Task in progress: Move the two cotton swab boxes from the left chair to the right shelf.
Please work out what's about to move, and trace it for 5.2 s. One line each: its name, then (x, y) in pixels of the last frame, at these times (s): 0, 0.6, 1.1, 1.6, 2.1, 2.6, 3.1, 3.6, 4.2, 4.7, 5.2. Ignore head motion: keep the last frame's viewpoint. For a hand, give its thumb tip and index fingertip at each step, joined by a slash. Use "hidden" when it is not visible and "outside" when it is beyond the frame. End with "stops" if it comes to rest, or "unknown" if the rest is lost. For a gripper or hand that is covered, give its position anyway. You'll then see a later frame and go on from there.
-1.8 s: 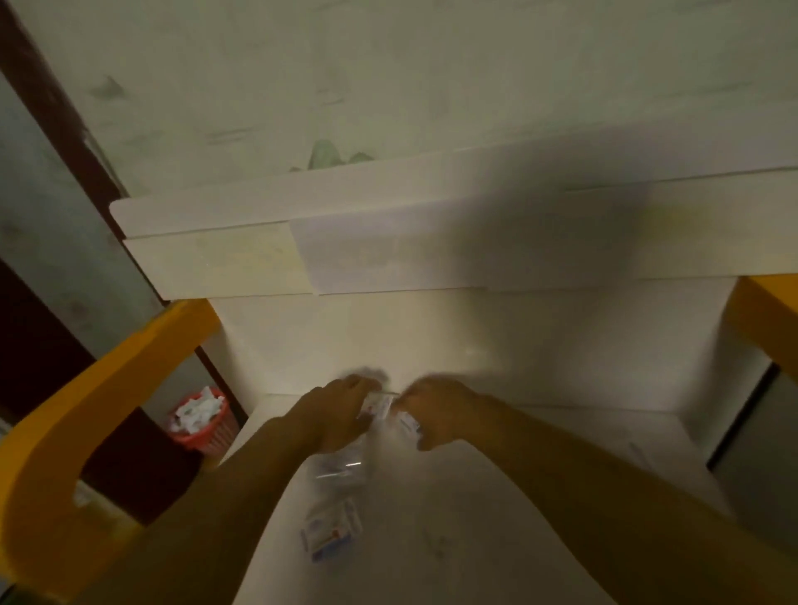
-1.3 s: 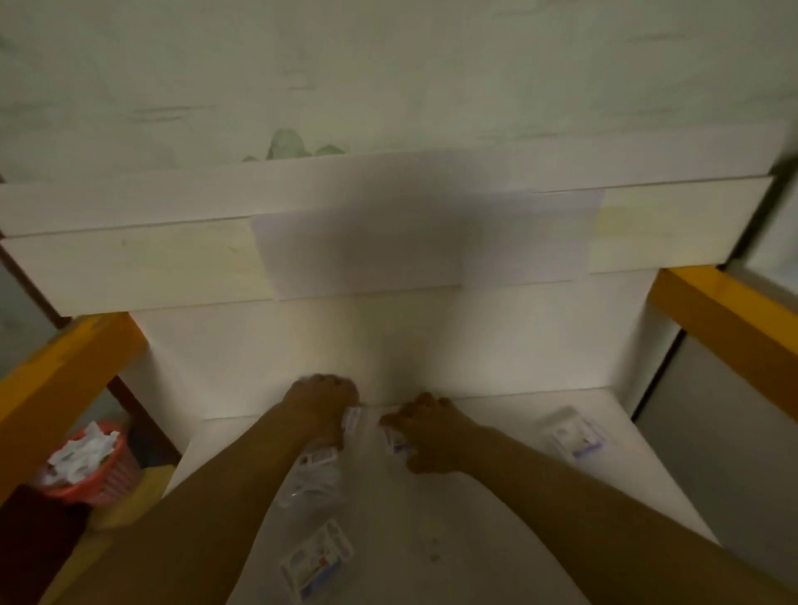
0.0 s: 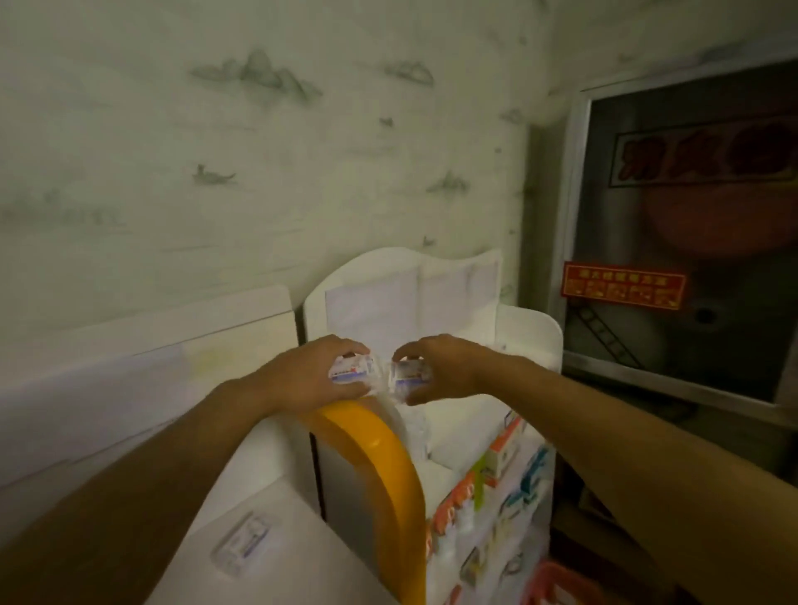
clear cotton swab box: (353, 371) (513, 368) (525, 346) (515, 340) (506, 343) (498, 339) stops
clear cotton swab box: (410, 375) (577, 374) (574, 362) (558, 343) (529, 354) (513, 350) stops
left hand: (372, 392)/(372, 351) (531, 382)/(515, 355) (544, 352)/(522, 341) (524, 345)/(513, 331) (514, 344)/(503, 337) (504, 340)/(494, 330) (492, 321)/(489, 318) (447, 306)/(444, 303) (332, 376)/(317, 357) outside outside
right hand: (404, 398)/(395, 357) (574, 385)/(560, 360) (571, 368)/(562, 351) (555, 346)/(548, 336) (528, 357)/(519, 347) (515, 351)/(507, 342) (502, 326)/(497, 323) (466, 307)/(454, 302) (371, 360)/(344, 345) (260, 499)/(219, 485) (128, 538)/(89, 527)

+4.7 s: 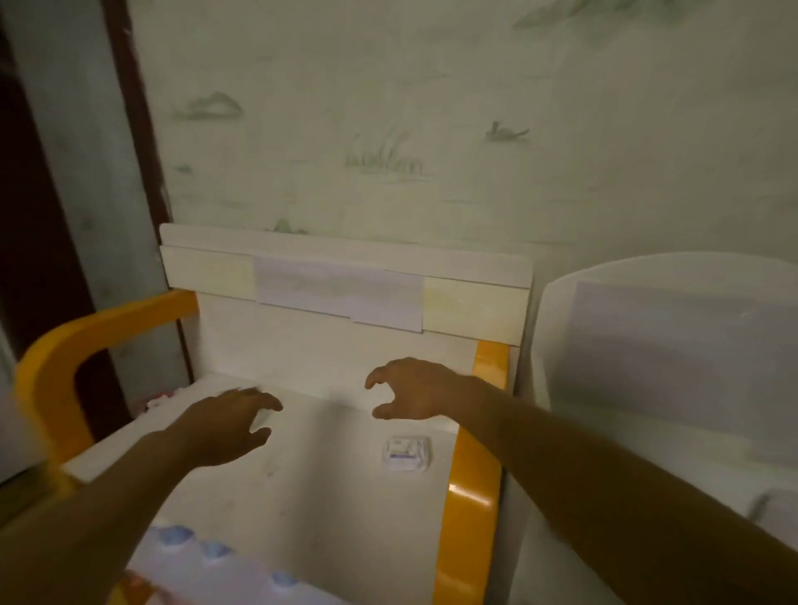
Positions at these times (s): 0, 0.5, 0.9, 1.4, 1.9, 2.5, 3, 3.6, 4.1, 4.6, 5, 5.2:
clear cotton swab box: (407, 453) (407, 453) (407, 453) (390, 454) (306, 423) (365, 337) (537, 366) outside outside outside outside outside
round clear cotton swab container: hidden (240, 413) (240, 413) (240, 413) (240, 409) (323, 333) (474, 333) (717, 474) outside outside outside outside
left hand: (275, 427)/(285, 401) (252, 390)/(263, 375) (304, 384)/(317, 372) (279, 400)/(299, 388) (224, 418)/(253, 389) (305, 345)/(332, 311) (463, 350)/(491, 313) (738, 510)/(754, 457) outside outside outside outside
right hand: (370, 409)/(367, 380) (335, 374)/(335, 357) (362, 388)/(365, 374) (381, 470)/(390, 439) (292, 437)/(313, 405) (351, 350)/(379, 318) (515, 379)/(546, 342) outside outside outside outside outside

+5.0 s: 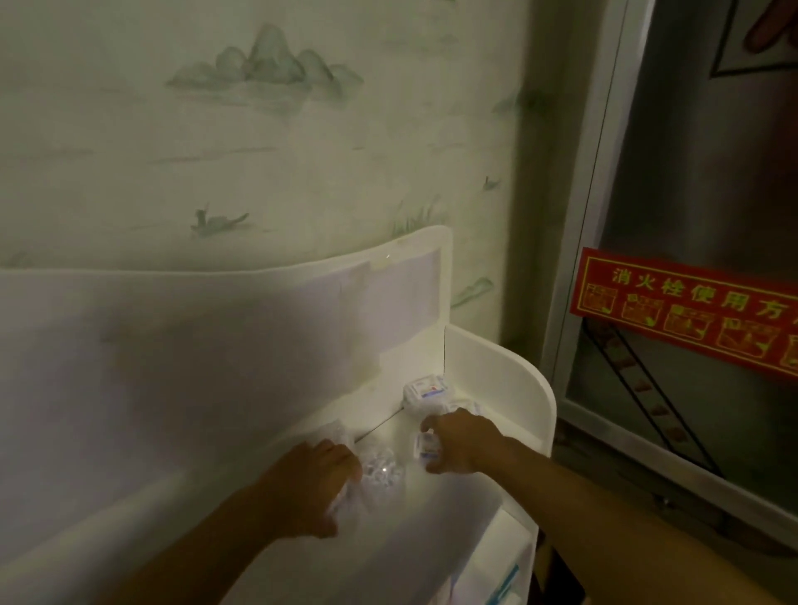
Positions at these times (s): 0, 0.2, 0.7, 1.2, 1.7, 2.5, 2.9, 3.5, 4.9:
round clear cotton swab container: (340, 496) (338, 486) (290, 498) stops
left hand: (343, 521)/(358, 479) (360, 510)/(362, 451) (310, 438)/(306, 412) outside unknown
right hand: (422, 463)/(422, 425) (420, 458)/(421, 426) (400, 412)/(394, 386) (184, 435)/(171, 395) unknown

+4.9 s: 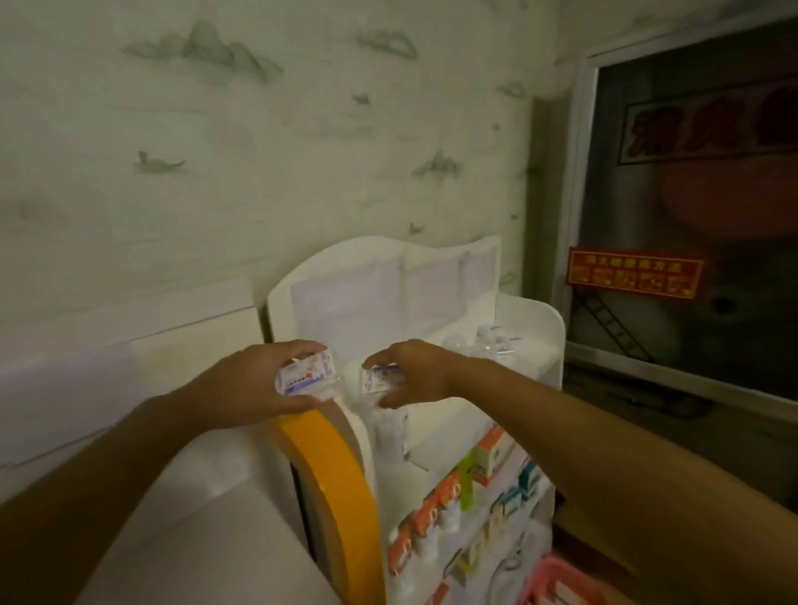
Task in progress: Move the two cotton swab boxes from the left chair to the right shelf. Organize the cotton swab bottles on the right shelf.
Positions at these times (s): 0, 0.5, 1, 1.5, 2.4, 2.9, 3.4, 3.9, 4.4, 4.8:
clear cotton swab box: (307, 375) (477, 390) (503, 337) (496, 319) stops
clear cotton swab box: (380, 379) (544, 389) (565, 360) (542, 328) (503, 344) (508, 339) stops
left hand: (321, 405)/(326, 350) (496, 405)/(491, 366) (519, 341)/(509, 320) (511, 322)/(502, 306) (509, 316)/(492, 309) (503, 312)/(496, 312) (466, 328)/(456, 325) (468, 343)/(456, 339) (460, 339)/(451, 328) (382, 386)/(357, 379)
right hand: (380, 400)/(368, 361) (542, 397)/(529, 371) (564, 364)/(553, 347) (545, 331)/(535, 317) (509, 339)/(497, 330) (513, 325)/(501, 325) (464, 333)/(453, 330) (472, 341)/(457, 336) (461, 327)/(452, 328) (410, 375)/(394, 372)

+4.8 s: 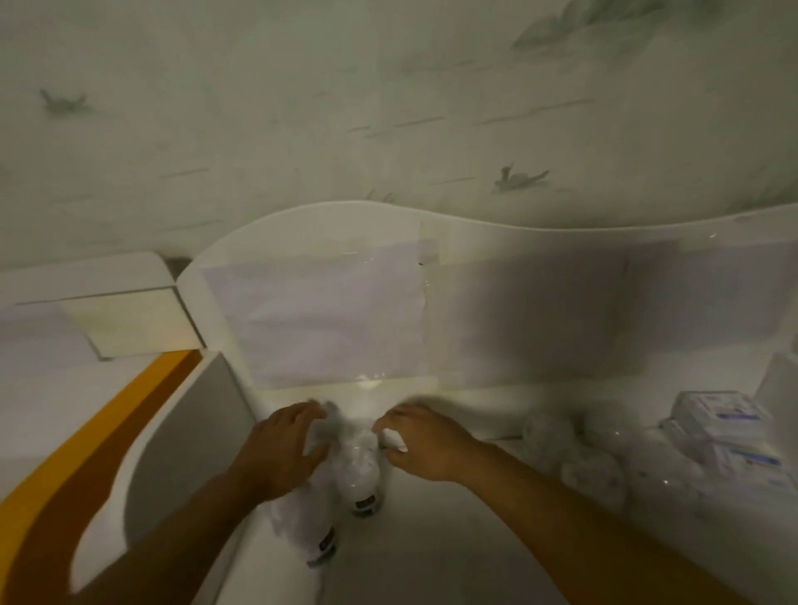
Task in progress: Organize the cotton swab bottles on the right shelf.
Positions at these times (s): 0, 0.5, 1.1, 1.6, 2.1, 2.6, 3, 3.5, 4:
cotton swab bottle with black label: (303, 442) (295, 442) (400, 432) (469, 427) (449, 444) (360, 463) (307, 471) (307, 458) (303, 455)
cotton swab bottle with black label: (322, 464) (315, 465) (423, 460) (487, 455) (487, 457) (467, 426) (377, 447) (368, 450) (366, 449)
cotton swab bottle with black label: (314, 530) (308, 534) (422, 524) (491, 519) (487, 535) stops
cotton swab bottle with black label: (359, 443) (354, 433) (447, 432) hidden hidden hidden (515, 448) stops
cotton swab bottle with black label: (362, 483) hidden hidden (528, 510) (531, 500) stops
left hand: (331, 441)/(328, 408) (304, 477)/(310, 431) (420, 469)/(415, 427) (493, 460)/(480, 423) (455, 449)/(466, 419) (364, 467)/(375, 422) (316, 474)/(322, 426) (315, 461)/(324, 416) (339, 441)/(347, 402)
right hand: (384, 448)/(373, 426) (313, 481)/(327, 442) (433, 474)/(434, 430) (504, 479)/(496, 429) (487, 470)/(478, 427) (456, 439)/(456, 395) (371, 456)/(372, 410) (360, 456)/(359, 417) (364, 447)/(366, 410)

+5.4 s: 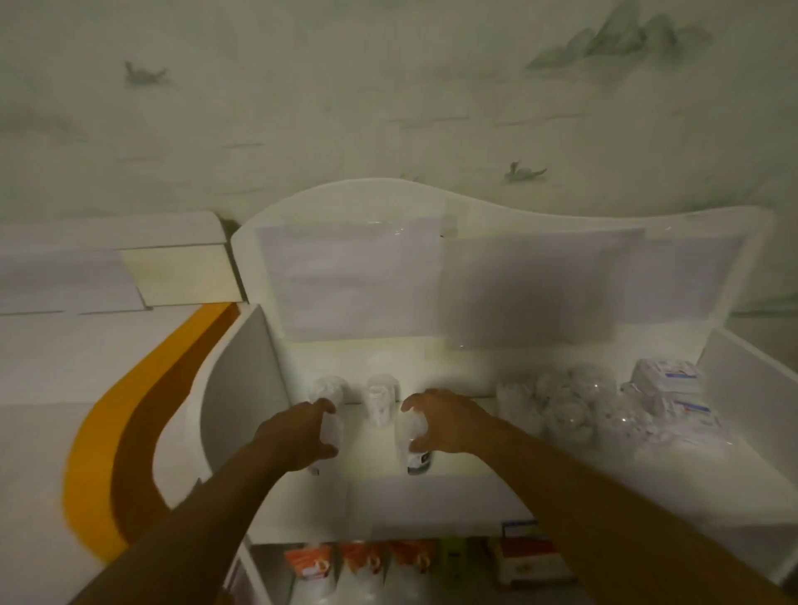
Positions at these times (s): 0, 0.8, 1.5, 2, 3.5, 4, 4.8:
cotton swab bottle with black label: (416, 443) (374, 440) (373, 432) stops
cotton swab bottle with black label: (515, 400) (515, 400) (515, 400) (502, 399) (309, 483) stops
cotton swab bottle with black label: (520, 430) (520, 430) (522, 427) (527, 432) (378, 483) (371, 481) (370, 480)
left hand: (342, 450)/(335, 405) (335, 449)/(332, 402) (487, 392)/(508, 366) (508, 408)/(506, 363) (315, 495)/(327, 443) (320, 489)/(330, 436) (315, 503)/(333, 429)
right hand: (408, 447)/(403, 405) (364, 444)/(366, 403) (519, 434)/(517, 389) (528, 436)/(522, 396) (369, 484)/(370, 438) (368, 481)/(366, 435) (376, 486)/(376, 424)

